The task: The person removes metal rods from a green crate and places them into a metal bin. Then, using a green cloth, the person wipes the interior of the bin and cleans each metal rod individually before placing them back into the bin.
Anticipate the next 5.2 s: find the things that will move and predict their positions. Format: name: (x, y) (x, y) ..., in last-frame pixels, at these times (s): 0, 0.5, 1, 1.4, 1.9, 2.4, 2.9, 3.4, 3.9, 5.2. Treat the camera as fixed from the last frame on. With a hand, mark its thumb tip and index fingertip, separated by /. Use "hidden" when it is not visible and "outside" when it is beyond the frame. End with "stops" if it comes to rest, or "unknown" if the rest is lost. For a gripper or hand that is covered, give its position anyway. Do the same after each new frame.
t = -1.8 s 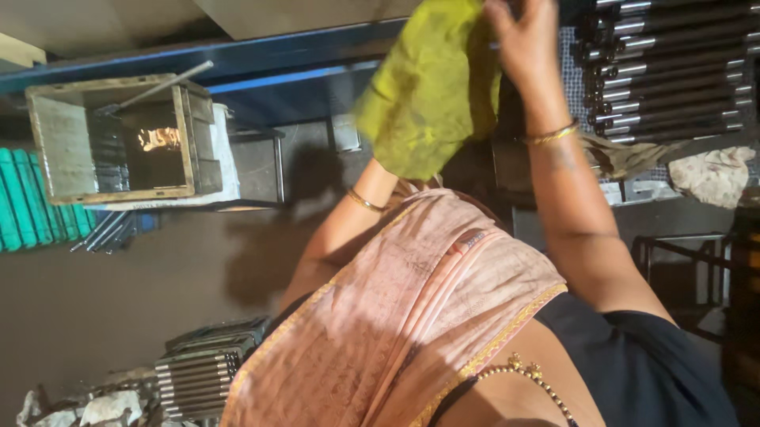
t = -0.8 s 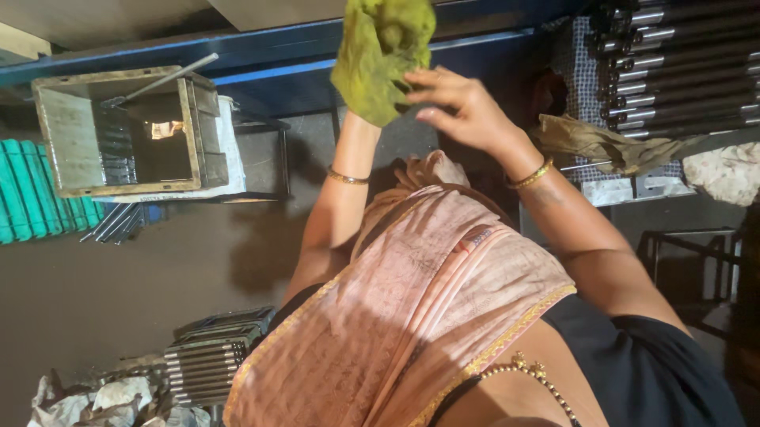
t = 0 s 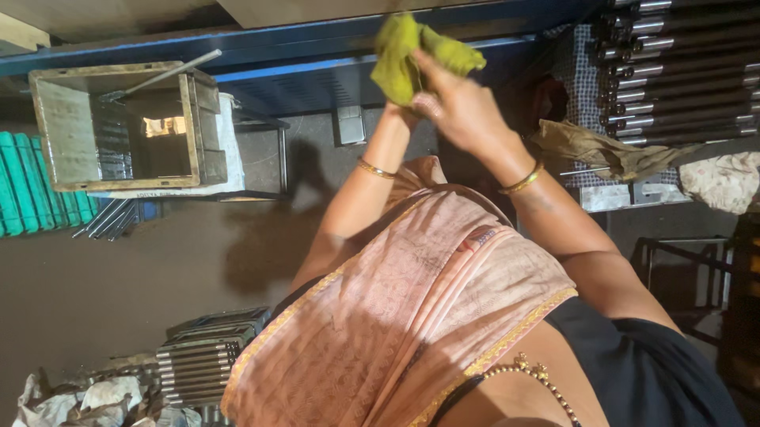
green cloth: (416, 57) (433, 91) (471, 61) (388, 48) (418, 55) (474, 72) (442, 56) (437, 67) (473, 70) (559, 113)
left hand: (420, 30)/(449, 25) (432, 45)/(451, 38) (422, 55)/(447, 33) (389, 30)/(412, 9) (401, 64)/(422, 43) (416, 51)/(439, 30) (402, 37)/(440, 26) (431, 53)/(467, 48) (484, 89)/(493, 77) (457, 61)/(464, 36)
right hand: (420, 97)/(432, 51) (442, 55)/(431, 14) (386, 134)/(400, 57) (388, 153)/(378, 87) (391, 159)/(383, 91) (402, 133)/(395, 45) (396, 114)/(420, 40) (423, 78)/(435, 34) (501, 48)/(478, 36) (591, 88)/(577, 78)

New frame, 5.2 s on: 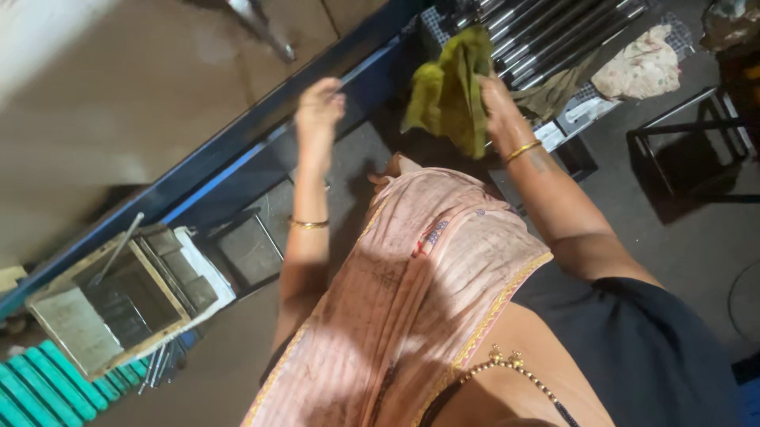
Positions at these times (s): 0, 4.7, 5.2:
green cloth: (451, 93) outside outside
grey sliding machine door with windows: (71, 130) (48, 189) (2, 192)
left hand: (338, 102)/(331, 79) (38, 157)/(28, 165) (56, 160)/(67, 166)

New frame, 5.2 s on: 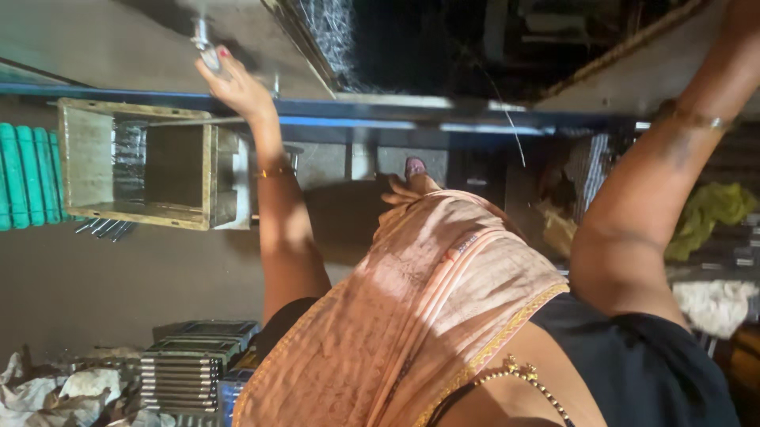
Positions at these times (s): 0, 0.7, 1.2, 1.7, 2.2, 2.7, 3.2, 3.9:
shiny machined metal rod: hidden hidden outside outside outside outside (567, 180) (653, 311)
grey sliding machine door with windows: (160, 42) (182, 43) (238, 42) (247, 38) (249, 36) (264, 48) (169, 63) (234, 88)
left hand: (216, 40)/(218, 49) (221, 57)/(222, 57) (228, 52)/(227, 53) (229, 59)/(226, 51) (228, 38)/(224, 45) (218, 24)/(211, 27) (206, 31)/(176, 25) (258, 95)/(209, 99)

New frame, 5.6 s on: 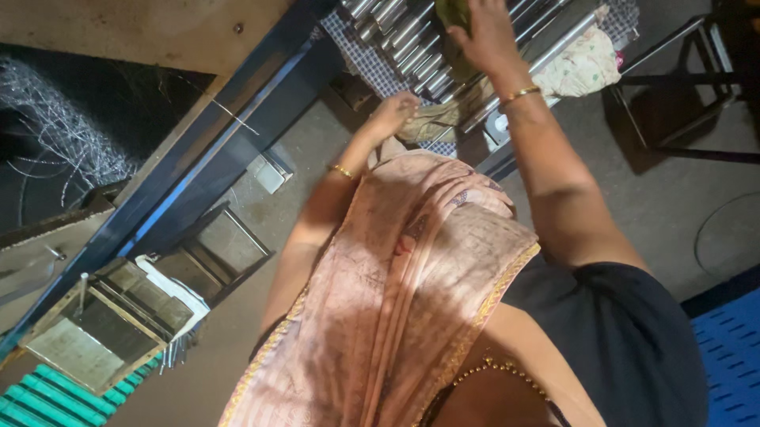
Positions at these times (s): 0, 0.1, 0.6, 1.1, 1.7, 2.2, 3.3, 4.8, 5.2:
green cloth: (457, 30) (457, 30) (478, 18) outside outside outside outside outside outside
grey sliding machine door with windows: (42, 261) (42, 261) (42, 261) (42, 261) (42, 261) (42, 261) hidden (77, 222) (87, 236)
left hand: (427, 102)/(431, 96) (432, 94)/(436, 92) (395, 17)/(387, 8) outside outside outside (333, 38)/(317, 12) (150, 195)/(141, 210) (176, 213)/(161, 228)
right hand: (445, 26)/outside (444, 28)/outside outside outside outside outside outside outside outside

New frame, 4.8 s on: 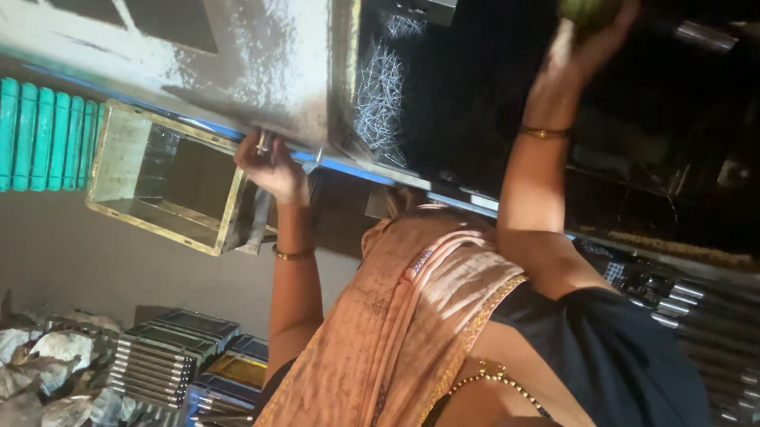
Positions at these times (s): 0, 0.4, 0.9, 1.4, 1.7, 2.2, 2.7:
green cloth: (589, 12) (566, 8) (559, 9) (558, 8) (559, 6) outside (505, 22)
dark metal rod with shiny ends: (612, 12) (574, 29) (574, 19) (568, 17) (576, 5) outside hidden
grey sliding machine door with windows: (190, 65) (180, 50) (181, 46) (173, 24) (176, 40) (160, 8) (167, 44)
left hand: (277, 140)/(255, 136) (269, 162)/(246, 158) (265, 165)/(241, 162) (264, 164)/(243, 159) (256, 157)/(235, 153) (252, 125)/(231, 121) (257, 91)/(237, 81)
right hand: outside (616, 12)/outside (603, 21)/outside (602, 22)/outside (598, 10)/outside outside (520, 22)/(512, 11)

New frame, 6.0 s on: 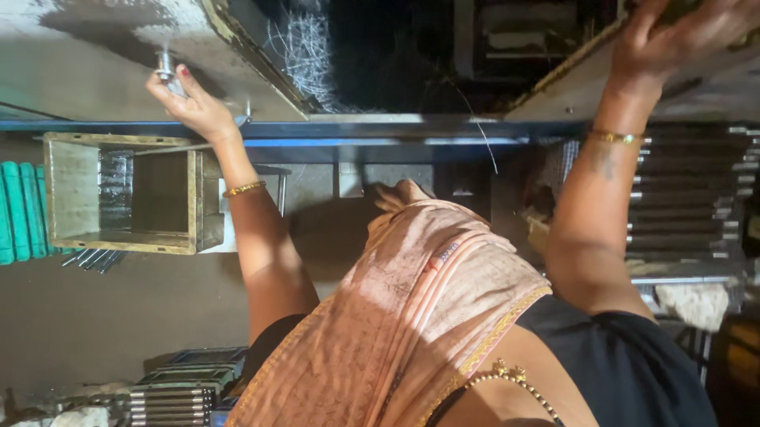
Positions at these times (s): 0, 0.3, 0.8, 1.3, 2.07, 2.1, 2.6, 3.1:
green cloth: (686, 12) (695, 15) (702, 3) (701, 15) (705, 25) (707, 23) (747, 12) (706, 25)
grey sliding machine door with windows: (131, 57) (122, 87) (80, 94) (50, 80) (43, 72) (42, 71) (32, 60) (48, 75)
stained beige sliding machine door: (641, 77) (626, 90) (629, 66) (620, 56) (618, 40) (621, 37) (677, 27) (629, 62)
left hand: (173, 59)/(161, 61) (158, 77)/(146, 80) (123, 87)/(114, 91) (114, 86)/(103, 92) (118, 91)/(108, 94) (117, 91)/(107, 94) (111, 87)/(102, 90) (120, 92)/(112, 96)
right hand: outside (673, 0)/outside (685, 1)/outside outside outside outside outside (685, 14)/(732, 5)

